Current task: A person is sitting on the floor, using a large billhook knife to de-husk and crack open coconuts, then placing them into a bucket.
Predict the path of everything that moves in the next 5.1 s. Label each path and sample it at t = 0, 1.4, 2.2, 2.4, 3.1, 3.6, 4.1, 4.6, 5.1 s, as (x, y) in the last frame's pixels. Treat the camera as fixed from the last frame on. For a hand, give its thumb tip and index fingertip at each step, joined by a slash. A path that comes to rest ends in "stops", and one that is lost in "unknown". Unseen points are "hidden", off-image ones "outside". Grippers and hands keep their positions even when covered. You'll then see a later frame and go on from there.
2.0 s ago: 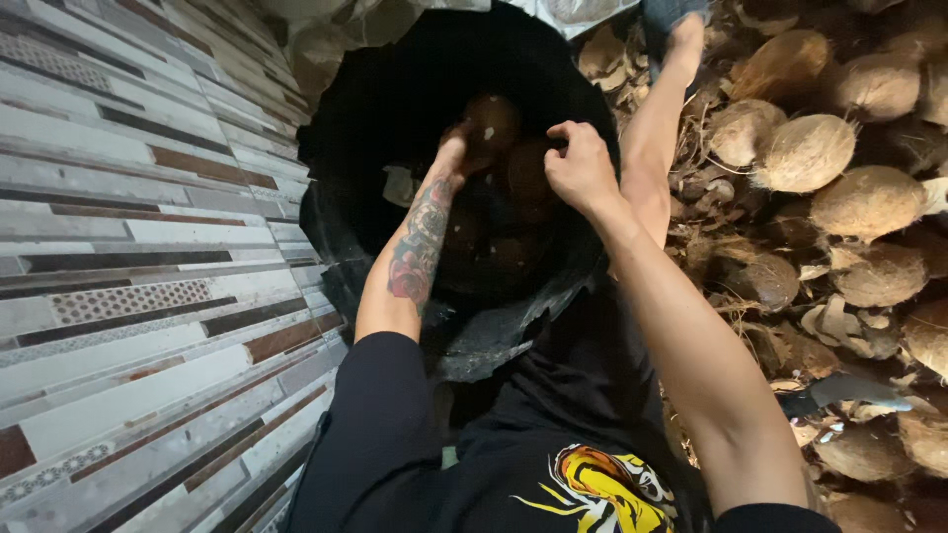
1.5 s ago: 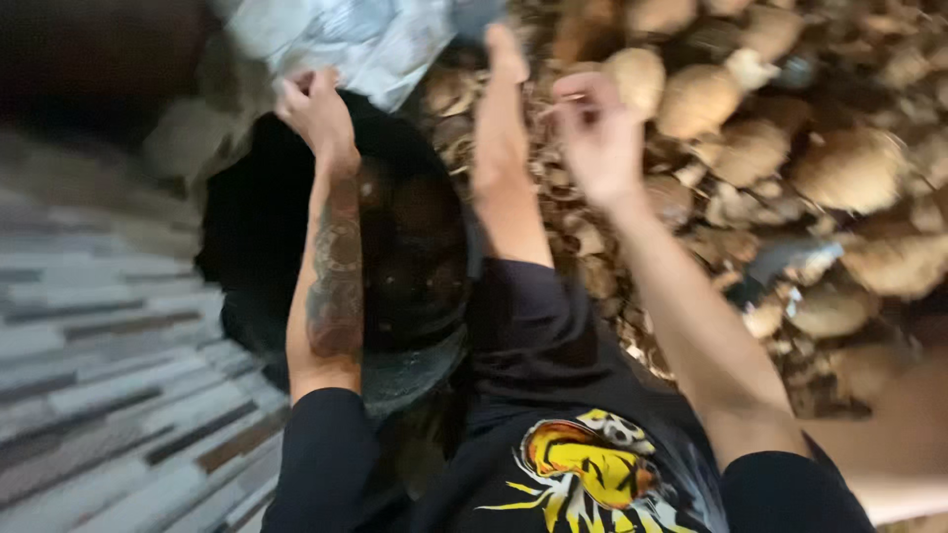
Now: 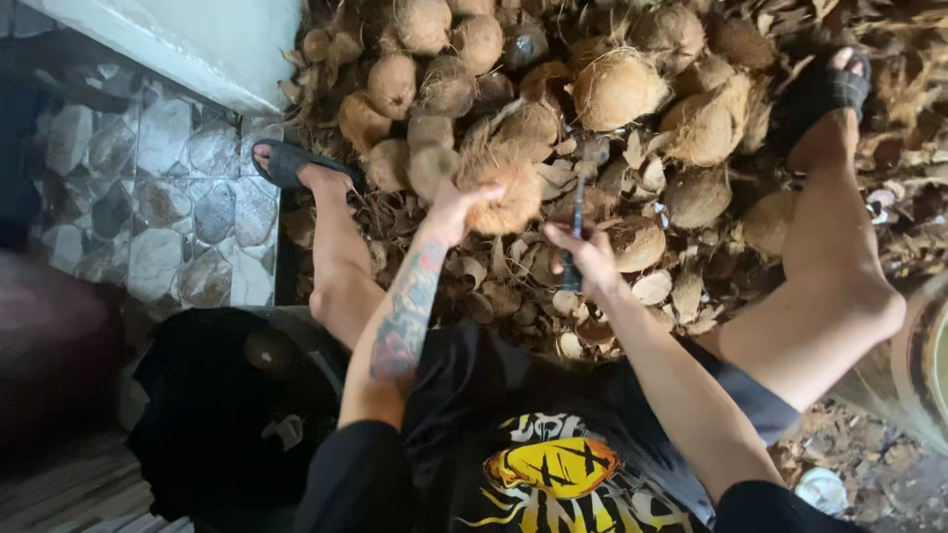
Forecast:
tan fibrous coconut: (499, 192) (469, 259) (480, 251) (474, 251) (484, 266) (476, 264) (486, 263) (487, 264) (477, 257)
billhook knife: (576, 222) (518, 311) (511, 298) (519, 285) (545, 289) (547, 316) (637, 395) (662, 369) (571, 290)
left hand: (506, 191)/(474, 165) (435, 242)/(460, 234) (429, 233)/(454, 223) (434, 252)/(455, 239) (455, 241)/(481, 239) (444, 247)/(465, 240) (449, 243)/(472, 238) (452, 247)/(479, 236) (430, 235)/(463, 228)
right hand: (545, 237)/(552, 232) (534, 372)/(552, 387) (536, 373)/(542, 386) (515, 366)/(517, 366) (550, 361)/(559, 373) (542, 363)/(549, 378) (539, 367)/(543, 371) (537, 374)/(547, 387) (554, 365)/(559, 372)

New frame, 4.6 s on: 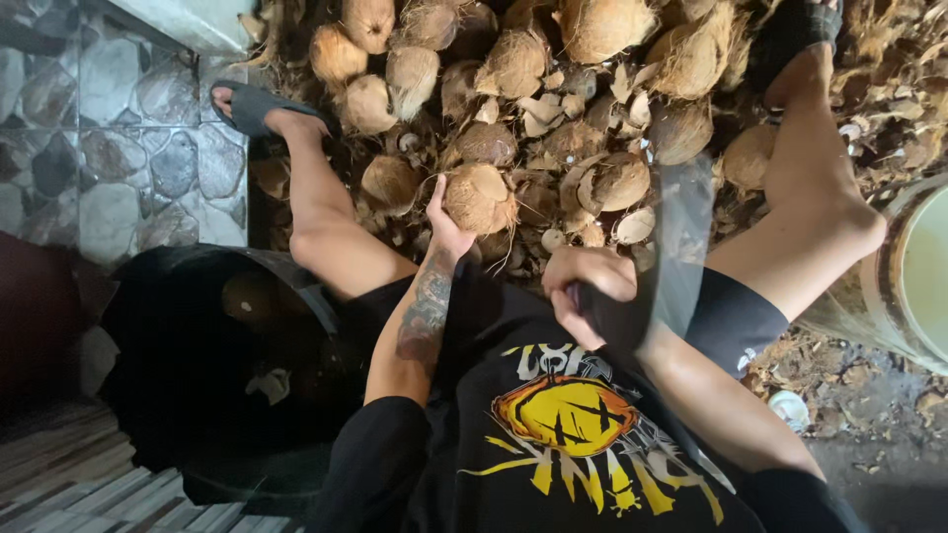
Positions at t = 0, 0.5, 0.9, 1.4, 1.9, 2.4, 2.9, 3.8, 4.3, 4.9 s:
tan fibrous coconut: (478, 198) (469, 190) (452, 189) (460, 192) (468, 191) stops
billhook knife: (664, 274) (575, 199) (568, 212) (566, 275) (533, 235) (673, 334) (582, 197) (578, 223) (711, 326) (684, 302)
left hand: (443, 177)/(470, 169) (421, 164)/(455, 158) (401, 198)/(440, 174) (431, 164)/(447, 155) (425, 176)/(454, 162) (462, 182)/(463, 166) (448, 181)/(462, 175) (446, 173)/(468, 169) (438, 164)/(440, 161) (431, 165)/(454, 154)
right hand: (542, 286)/(552, 299) (562, 271)/(566, 278) (561, 279)/(572, 307) (557, 286)/(560, 292) (534, 292)/(552, 300) (546, 289)/(541, 281) (557, 284)/(563, 292) (539, 279)/(538, 270) (553, 290)/(555, 285) (557, 283)/(556, 276)

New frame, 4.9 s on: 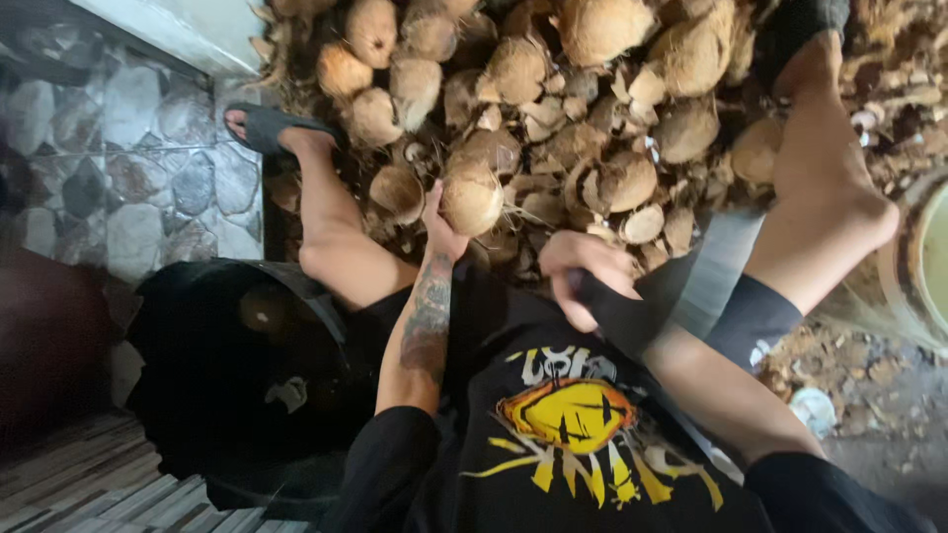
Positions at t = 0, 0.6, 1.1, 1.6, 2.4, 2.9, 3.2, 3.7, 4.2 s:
billhook knife: (681, 303) (552, 236) (687, 312) (685, 275) (546, 245) (505, 246) (513, 207) (532, 248) (523, 236)
left hand: (432, 178)/(455, 166) (432, 176)/(449, 167) (447, 183)/(473, 188) (439, 181)/(471, 179) (426, 175)/(469, 162) (423, 174)/(468, 157) (423, 182)/(469, 163) (432, 181)/(456, 172) (432, 183)/(456, 179)
right hand: (554, 288)/(553, 282) (535, 278)/(539, 276) (563, 282)/(564, 284) (576, 279)/(566, 291) (547, 297)/(561, 318) (534, 306)/(548, 307) (532, 293)/(531, 264) (543, 292)/(552, 309) (536, 288)/(544, 274)

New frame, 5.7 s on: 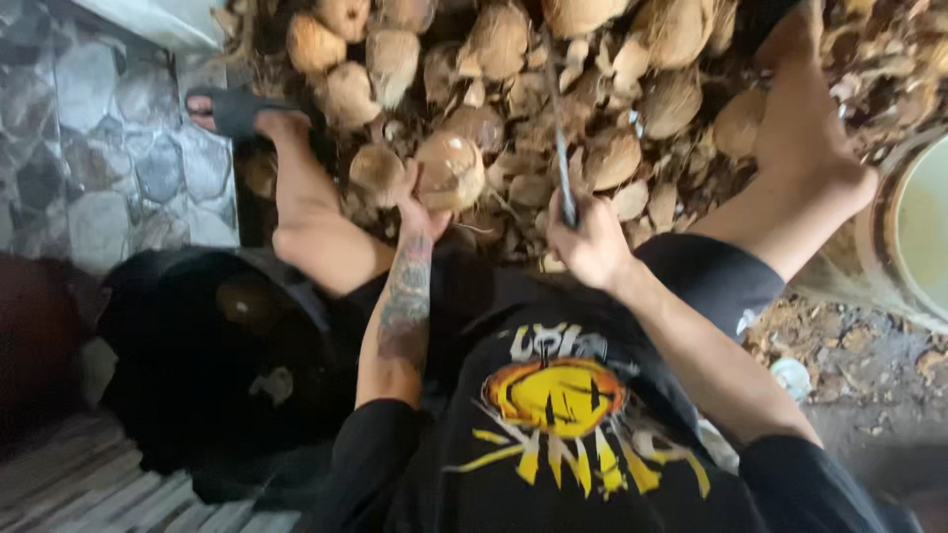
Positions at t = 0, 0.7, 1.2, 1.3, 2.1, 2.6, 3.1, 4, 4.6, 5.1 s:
tan fibrous coconut: (447, 172) (455, 180) (449, 169) (451, 175) (448, 170) (452, 160) (444, 163) (461, 170) (455, 149) (462, 173)
billhook knife: (560, 141) (616, 185) (558, 136) (614, 188) (543, 215) (549, 244) (530, 236) (675, 242) (511, 215) (508, 208)
left hand: (412, 160)/(433, 157) (425, 157)/(448, 163) (421, 154)/(445, 148) (424, 154)/(450, 151) (403, 160)/(434, 145) (402, 154)/(433, 140) (413, 155)/(436, 149) (416, 158)/(441, 151) (403, 149)/(443, 128) (449, 151)/(464, 154)
right hand: (553, 233)/(557, 246) (544, 247)/(551, 248) (544, 233)/(545, 242) (542, 242)/(542, 250) (542, 256)/(546, 279) (538, 259)/(546, 291) (528, 266)/(536, 272) (538, 242)/(546, 249) (541, 285)/(543, 260) (532, 268)/(536, 250)

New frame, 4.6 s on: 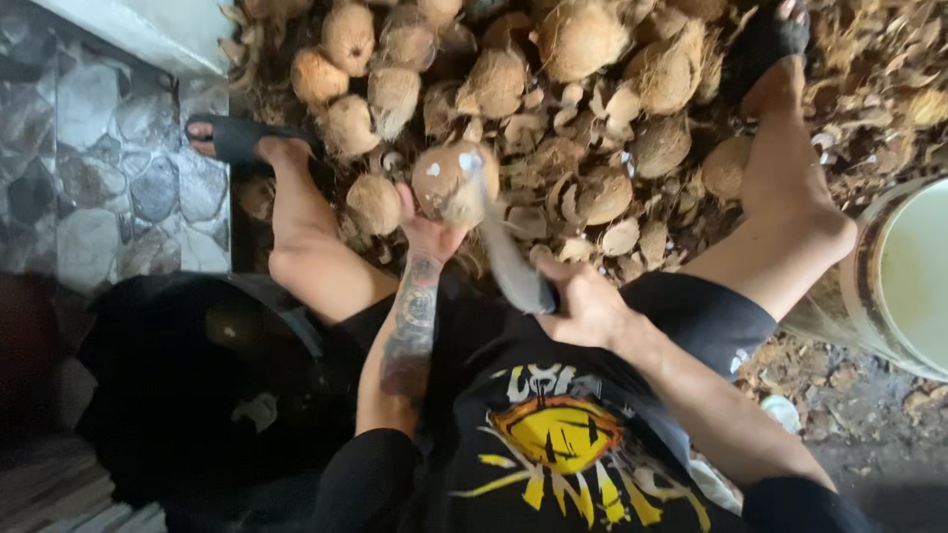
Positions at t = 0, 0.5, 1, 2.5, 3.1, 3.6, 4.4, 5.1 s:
tan fibrous coconut: (453, 184) (459, 206) (464, 209) (447, 207) (439, 210) (453, 204) (441, 193) (452, 219)
billhook knife: (507, 252) (504, 243) (702, 370) (549, 249) (533, 248) (512, 248) (522, 228) (547, 245)
left hand: (402, 182)/(442, 163) (447, 185)/(462, 187) (435, 190)/(464, 189) (404, 195)/(428, 189) (393, 195)/(418, 186) (416, 191)/(434, 191) (389, 196)/(419, 180) (420, 197)/(446, 193)
right hand: (534, 322)/(538, 297) (526, 303)/(530, 286) (538, 321)/(539, 314) (544, 295)/(548, 314) (540, 294)/(544, 309) (526, 311)/(534, 304) (528, 291)/(540, 319) (551, 282)/(555, 299)

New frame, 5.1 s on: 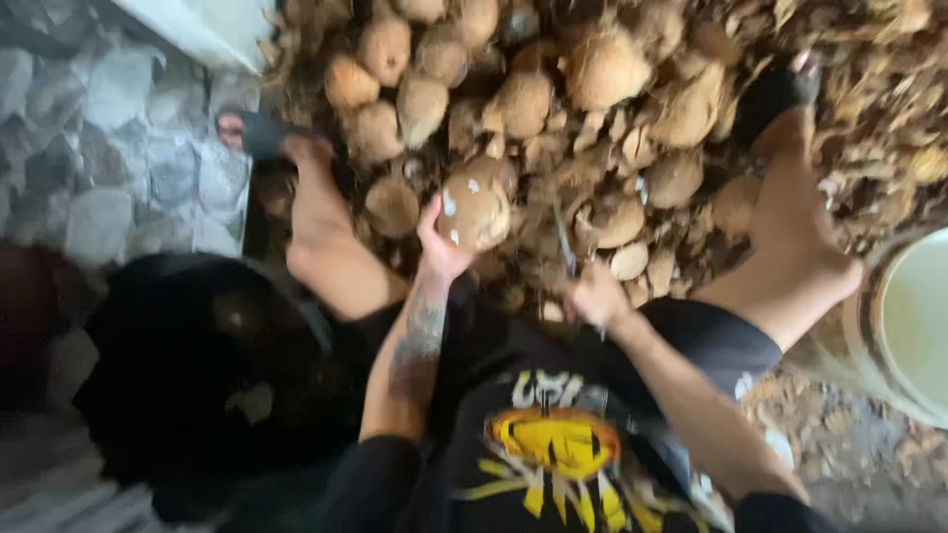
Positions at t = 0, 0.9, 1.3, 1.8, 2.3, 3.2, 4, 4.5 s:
tan fibrous coconut: (472, 212) (477, 192) (474, 190) (481, 211) (471, 195) (467, 192) (468, 221) (469, 204)
billhook knife: (564, 244) (712, 333) (563, 197) (539, 250) (539, 242) (551, 199) (597, 205) (508, 225)
left hand: (444, 186)/(468, 186) (454, 181)/(472, 177) (431, 178)/(451, 174) (445, 186)/(460, 189) (434, 184)/(461, 180) (423, 178)/(458, 172) (442, 182)/(472, 183) (447, 179)/(458, 190)
right hand: (565, 281)/(568, 297) (545, 283)/(557, 288) (569, 279)/(561, 278) (544, 300)/(556, 318) (542, 301)/(554, 320) (557, 268)/(559, 292) (553, 284)/(564, 282) (535, 290)/(538, 264)

